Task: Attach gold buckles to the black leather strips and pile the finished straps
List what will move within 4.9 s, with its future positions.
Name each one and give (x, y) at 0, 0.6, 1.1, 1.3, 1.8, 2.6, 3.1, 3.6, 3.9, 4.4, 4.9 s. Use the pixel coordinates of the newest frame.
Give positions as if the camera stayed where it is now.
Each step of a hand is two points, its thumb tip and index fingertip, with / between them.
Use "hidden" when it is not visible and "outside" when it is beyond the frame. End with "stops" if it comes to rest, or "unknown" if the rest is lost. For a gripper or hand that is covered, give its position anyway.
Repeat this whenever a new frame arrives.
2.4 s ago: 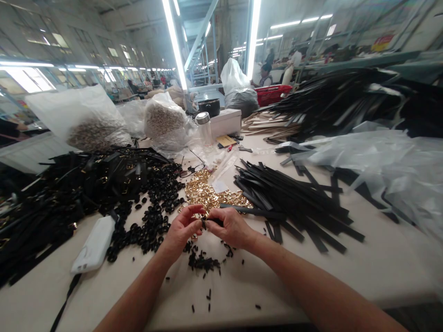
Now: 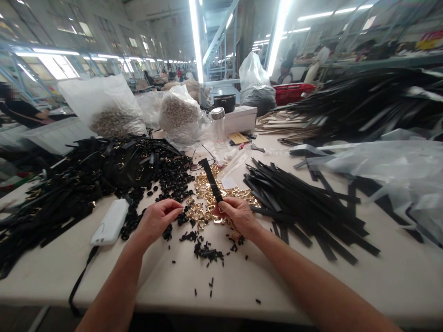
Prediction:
black leather strap with gold buckle: (213, 184) (204, 195) (210, 197) (210, 197) (207, 197) (210, 198) (206, 198) (209, 201) (209, 202) (210, 205) (209, 209)
small black keeper loop: hidden (187, 204) (205, 201) (208, 203) (209, 207) (209, 206) (209, 207) (207, 207) (209, 210) hidden hidden
left hand: (183, 209)/(183, 211) (188, 208)/(187, 211) (204, 202)/(201, 203) (208, 203)/(205, 205) (211, 208)/(205, 211) (207, 204)/(207, 207) (210, 210)/(206, 205) (208, 206)/(204, 203) (211, 209)/(209, 207) (211, 213)/(208, 210) (207, 209)/(203, 204)
right hand: (218, 203)/(215, 207) (213, 211)/(213, 218) (213, 206)/(213, 212) (213, 207)/(212, 213) (213, 208)/(214, 216) (213, 209)/(215, 216) (213, 211)/(214, 219) (213, 213)/(213, 220) (213, 213)/(214, 222) (214, 213)/(217, 221) (211, 213)/(209, 202)

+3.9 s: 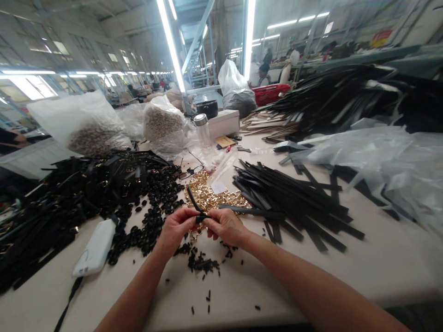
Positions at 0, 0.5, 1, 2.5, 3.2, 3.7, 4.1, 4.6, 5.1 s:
black leather strap with gold buckle: (198, 210) (200, 213) (199, 218) (204, 204) (199, 207) (201, 211) (203, 214) (203, 215) (200, 220)
left hand: (200, 218)/(198, 215) (201, 221)/(198, 218) (197, 217)/(192, 213) (199, 218)/(199, 218) (203, 219)/(201, 216) (202, 217)/(200, 217) (200, 215)/(200, 220) (199, 214)/(199, 222) (194, 216)/(199, 205)
right hand: (203, 221)/(205, 230) (204, 220)/(208, 228) (201, 221)/(198, 210) (202, 220)/(204, 222) (207, 218)/(200, 199) (207, 216)/(201, 199) (200, 223)/(201, 213) (202, 222)/(204, 216) (205, 227)/(204, 221)

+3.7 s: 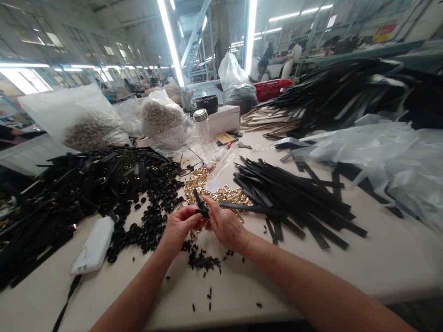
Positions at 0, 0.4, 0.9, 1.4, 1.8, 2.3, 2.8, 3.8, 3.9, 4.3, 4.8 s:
black leather strap with gold buckle: (202, 208) (204, 211) (204, 212) (201, 217) (203, 209) (203, 210) (204, 210) (205, 207) (205, 207) (205, 208) (203, 202)
left hand: (203, 215)/(201, 214) (201, 213)/(201, 217) (199, 212)/(200, 219) (194, 214)/(200, 202) (193, 212)/(196, 207) (196, 214)/(201, 210) (197, 216)/(201, 211) (195, 215)/(199, 210) (196, 215)/(200, 210) (199, 217)/(201, 210) (193, 211)/(193, 204)
right hand: (208, 214)/(202, 196) (201, 221)/(202, 210) (203, 219)/(205, 214) (206, 225)/(205, 218) (213, 207)/(215, 203) (208, 209)/(209, 199) (213, 201)/(212, 199) (215, 198)/(213, 192) (216, 198)/(213, 192) (217, 196)/(214, 187) (214, 199)/(213, 188)

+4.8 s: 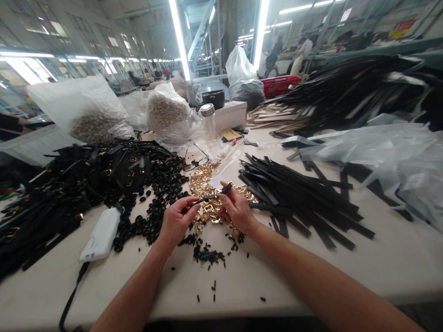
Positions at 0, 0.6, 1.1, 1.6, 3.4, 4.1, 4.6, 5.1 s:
black leather strap with gold buckle: (209, 197) (207, 195) (209, 196) (205, 193) (16, 222) (199, 197) (205, 195) (197, 201)
left hand: (199, 206)/(199, 199) (196, 204)/(197, 198) (199, 205)/(200, 197) (192, 199)/(194, 194) outside (174, 199)/(174, 195) (185, 195)/(185, 193) (198, 198)/(203, 200)
right hand: (220, 195)/(218, 183) (222, 193)/(223, 178) (221, 192)/(226, 177) (221, 191)/(226, 175) (224, 194)/(225, 183) (215, 203)/(211, 188) (214, 205)/(211, 200) (209, 222)/(196, 216)

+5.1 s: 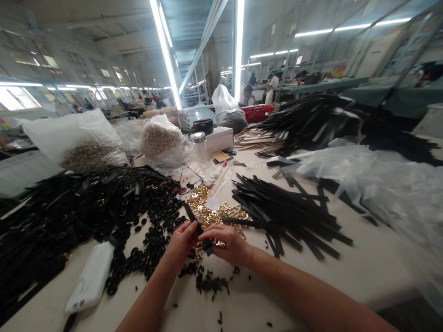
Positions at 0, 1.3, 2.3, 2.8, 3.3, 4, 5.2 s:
black leather strip: hidden hidden hidden hidden hidden (241, 224) (205, 230)
left hand: (198, 222)/(202, 224) (203, 228)/(205, 226) (207, 231)/(208, 228) (203, 225)/(207, 229) (121, 215)/(124, 221) (165, 214)/(165, 209) (193, 223)/(192, 215)
right hand: (210, 246)/(198, 242) (209, 236)/(208, 233) (208, 235)/(213, 237) (205, 236)/(206, 237) unknown

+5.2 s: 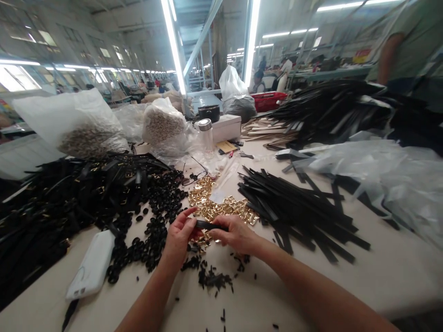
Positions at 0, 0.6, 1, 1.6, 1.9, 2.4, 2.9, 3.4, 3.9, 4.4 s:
black leather strip: (209, 226) (227, 206) (217, 226) (217, 224) (214, 226) (219, 217) (214, 222) (214, 225) (218, 218) (218, 219)
small black keeper loop: hidden hidden hidden hidden hidden (211, 238) (201, 220) (207, 225) hidden hidden
left hand: (197, 218)/(196, 208) (216, 231)/(216, 229) (210, 228)/(209, 232) (207, 226)/(206, 227) (212, 230)/(214, 226) (207, 230)/(210, 244) (204, 222)/(202, 227) (206, 225)/(206, 229) (176, 225)/(175, 225) (189, 247)/(189, 248)
right hand: (210, 232)/(211, 233) (235, 193)/(236, 185) (210, 235)/(206, 227) (212, 230)/(214, 228) (212, 230)/(215, 229) (218, 219)/(221, 220) (211, 228)/(213, 220) (210, 227)/(214, 225) (217, 219)/(221, 222) (217, 221)/(220, 222)

